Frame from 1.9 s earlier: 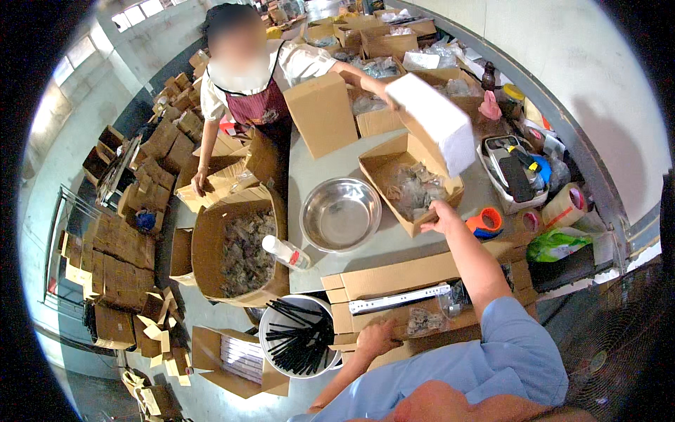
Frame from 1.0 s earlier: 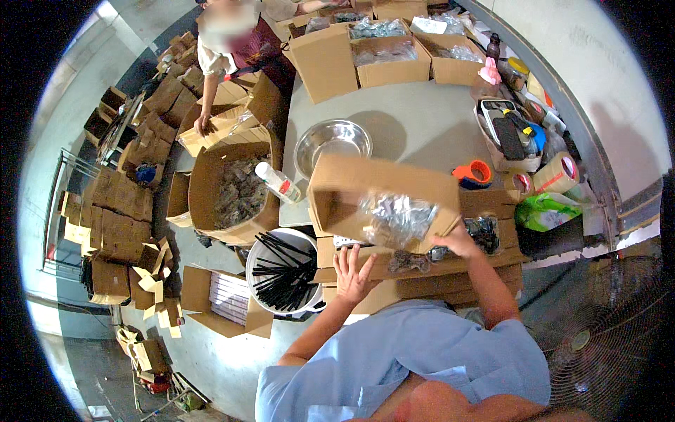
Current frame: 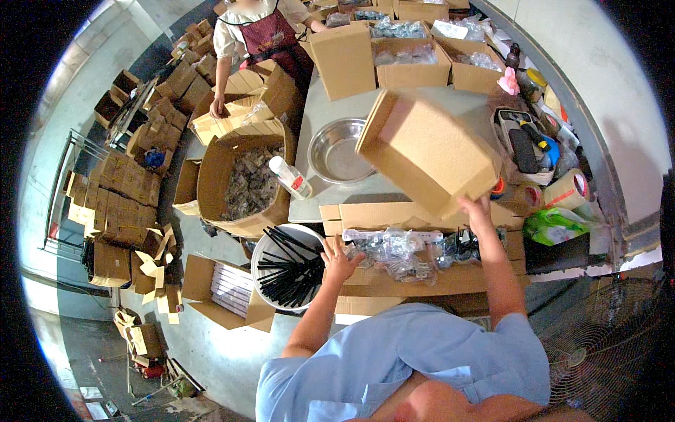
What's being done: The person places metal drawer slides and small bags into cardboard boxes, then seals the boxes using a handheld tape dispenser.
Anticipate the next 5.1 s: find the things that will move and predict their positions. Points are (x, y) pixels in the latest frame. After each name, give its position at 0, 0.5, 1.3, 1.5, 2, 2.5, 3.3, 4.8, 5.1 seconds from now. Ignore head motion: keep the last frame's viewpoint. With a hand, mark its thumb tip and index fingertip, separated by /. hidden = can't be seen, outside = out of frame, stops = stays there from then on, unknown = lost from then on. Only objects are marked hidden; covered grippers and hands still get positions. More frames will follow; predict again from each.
shallow open cardboard tray: (429, 153) (432, 138) stops
left hand: (367, 256)/(339, 234) (369, 258)/(345, 242) (355, 263)/(347, 257) (362, 277)/(357, 272) (377, 252)/(376, 243) (383, 285)/(388, 244) (383, 288)/(384, 261) (389, 269)/(389, 241) (428, 268)/(432, 230)
right hand: (460, 201)/(466, 186) (433, 183)/(447, 174) (441, 230)/(439, 209) (448, 221)/(448, 199) (446, 224)/(446, 198) (444, 237)/(451, 208) (434, 270)/(435, 266) (443, 271)/(445, 245) (434, 268)/(440, 227)

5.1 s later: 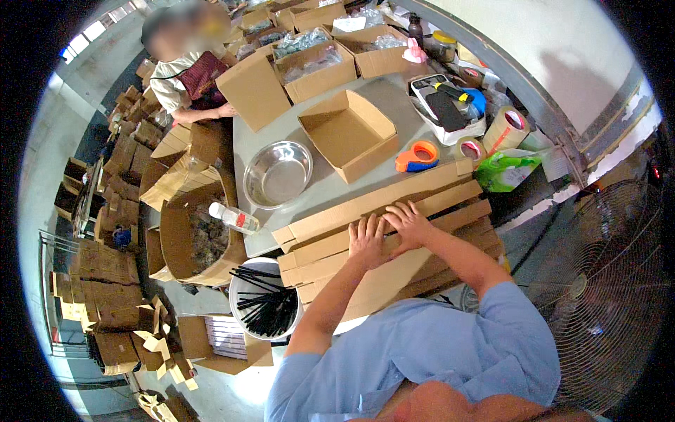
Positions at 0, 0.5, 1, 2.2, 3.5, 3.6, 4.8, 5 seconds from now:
orange and blue tape dispenser: (418, 157) (418, 157) (418, 157) (413, 158) (463, 230) (468, 241) (447, 214) (450, 217)
left hand: (389, 257)/(379, 220) (376, 251)/(377, 227) (382, 250)/(379, 234) (427, 246)/(432, 218) (442, 236)/(437, 214) (442, 236)/(437, 213) (438, 237)/(433, 211) (441, 240)/(432, 197)
right hand: (395, 255)/(386, 214) (433, 250)/(418, 208) (435, 251)/(423, 210) (415, 178)/(418, 173) (461, 236)/(454, 222) (465, 246)/(458, 232) (444, 216)/(441, 207) (448, 218)/(444, 205)

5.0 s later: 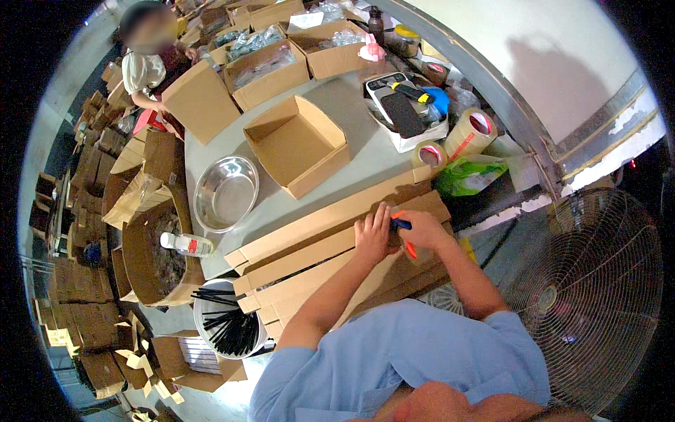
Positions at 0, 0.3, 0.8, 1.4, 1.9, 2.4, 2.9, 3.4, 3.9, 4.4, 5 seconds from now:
long narrow cardboard box: (344, 254) (344, 253) (350, 252) (351, 249) (346, 251) (335, 251) (335, 263) (330, 270) (331, 267) (336, 265) (341, 256)
orange and blue tape dispenser: (404, 233) (404, 234) (426, 267) (423, 272) (421, 269) (419, 289) (328, 278) (299, 281) (302, 261) (311, 298) (344, 302)
left hand: (398, 252)/(386, 209) (394, 250)/(388, 201) (391, 253)/(386, 205) (389, 249)/(391, 206) (403, 237)/(400, 204) (340, 272)/(351, 243) (304, 302)/(305, 279) (305, 301)/(301, 282) (303, 301)/(302, 282) (307, 302)/(302, 284) (328, 290)/(316, 257)
right hand: (402, 232)/(398, 218) (401, 233)/(398, 218) (428, 286)/(426, 262) (423, 290)/(420, 266) (421, 254)/(418, 249) (416, 282)/(410, 269) (316, 265)/(311, 253) (287, 267)/(293, 266) (284, 249)/(291, 245) (306, 290)/(302, 275) (339, 301)/(337, 284)

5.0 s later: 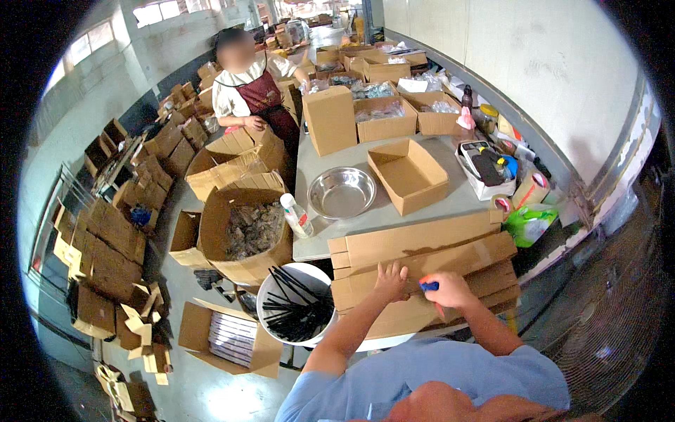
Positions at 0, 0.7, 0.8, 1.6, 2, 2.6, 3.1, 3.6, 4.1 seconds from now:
long narrow cardboard box: (426, 270) (423, 270) (420, 272) (410, 289) (406, 287) (419, 278) stops
orange and blue tape dispenser: (433, 294) (447, 262) (447, 262) (447, 262) (447, 262) (438, 262) (368, 279) (366, 283) (380, 279)
left hand: (406, 299)/(404, 268) (358, 309)/(335, 296) (362, 308)/(332, 312) (359, 293)/(352, 303) (357, 289)/(352, 298) (358, 289)/(354, 291) (337, 282)/(352, 283) (347, 280)/(357, 280) (343, 290)/(349, 293)
right hand: (428, 294)/(428, 283) (402, 283)/(394, 262) (386, 286)/(376, 266) (350, 289)/(349, 285) (347, 287)/(346, 282) (439, 282)/(438, 267) (389, 281)/(373, 264) (390, 283)/(366, 270) (404, 274)/(384, 267)

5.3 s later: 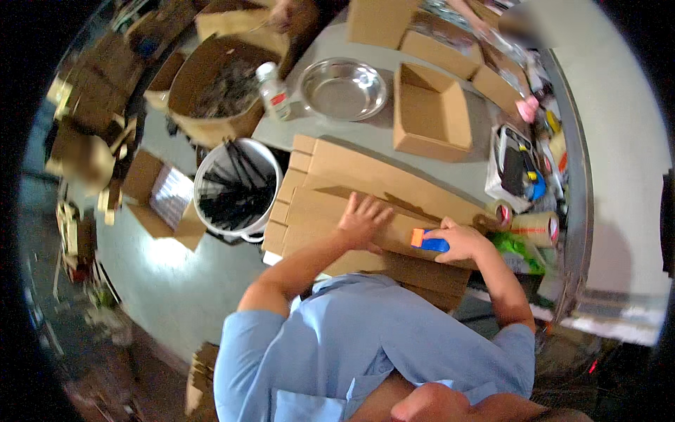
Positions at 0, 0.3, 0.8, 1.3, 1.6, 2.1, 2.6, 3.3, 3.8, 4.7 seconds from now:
long narrow cardboard box: (378, 230) (395, 239) (407, 244) (403, 248) (411, 249) (404, 247) (419, 249) (373, 239) (356, 247) (321, 272)
orange and blue tape dispenser: (432, 241) (430, 250) (430, 250) (430, 250) (430, 250) (478, 254) (459, 248) (493, 251) (461, 262) (461, 262)
left hand: (379, 247)/(390, 205) (337, 256)/(368, 223) (418, 253)/(442, 231) (420, 250)/(419, 237) (424, 252)/(422, 243) (426, 244)/(414, 244) (429, 265)/(430, 255) (434, 274)/(443, 253) (300, 242)/(291, 215) (233, 213)/(247, 226)
right hand: (443, 262)/(428, 237) (474, 258)/(486, 242) (400, 257)/(428, 253) (413, 256)/(416, 260) (412, 251)/(423, 243) (465, 257)/(462, 254) (442, 250)/(454, 249) (478, 252)/(489, 257) (427, 250)/(442, 243) (437, 278)/(428, 271)

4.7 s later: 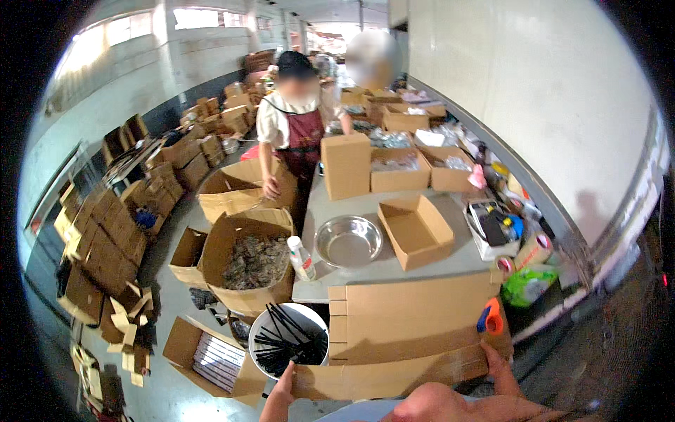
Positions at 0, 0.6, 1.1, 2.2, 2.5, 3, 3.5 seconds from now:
long narrow cardboard box: (390, 376) outside outside hidden hidden hidden hidden
left hand: (292, 362)/(307, 371) (337, 361)/(346, 372) outside unknown
right hand: (482, 340)/(472, 342) outside unknown

